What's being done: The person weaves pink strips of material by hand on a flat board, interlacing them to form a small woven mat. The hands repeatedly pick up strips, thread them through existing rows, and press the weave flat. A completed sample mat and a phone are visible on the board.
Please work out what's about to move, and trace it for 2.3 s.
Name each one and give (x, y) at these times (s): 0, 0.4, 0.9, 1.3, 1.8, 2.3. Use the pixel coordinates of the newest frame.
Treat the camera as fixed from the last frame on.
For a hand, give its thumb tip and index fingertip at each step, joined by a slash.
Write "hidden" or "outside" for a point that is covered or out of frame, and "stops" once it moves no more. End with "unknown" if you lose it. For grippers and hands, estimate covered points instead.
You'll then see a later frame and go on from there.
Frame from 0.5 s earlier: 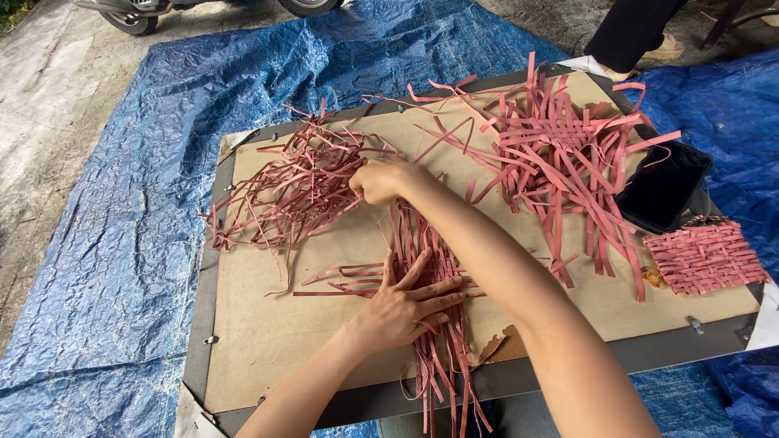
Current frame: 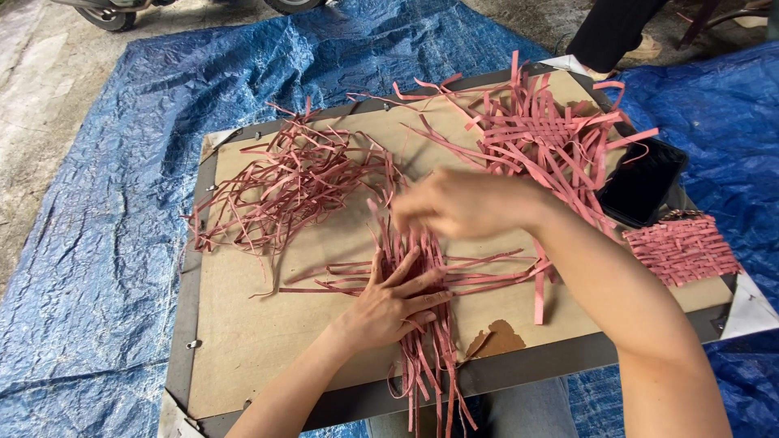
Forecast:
left hand: (436, 317)/(452, 297) (437, 319)/(452, 289) (437, 324)/(447, 278) stops
right hand: (419, 224)/(406, 242) (440, 238)/(428, 241) (438, 230)/(417, 228) (442, 232)/(419, 220) stops

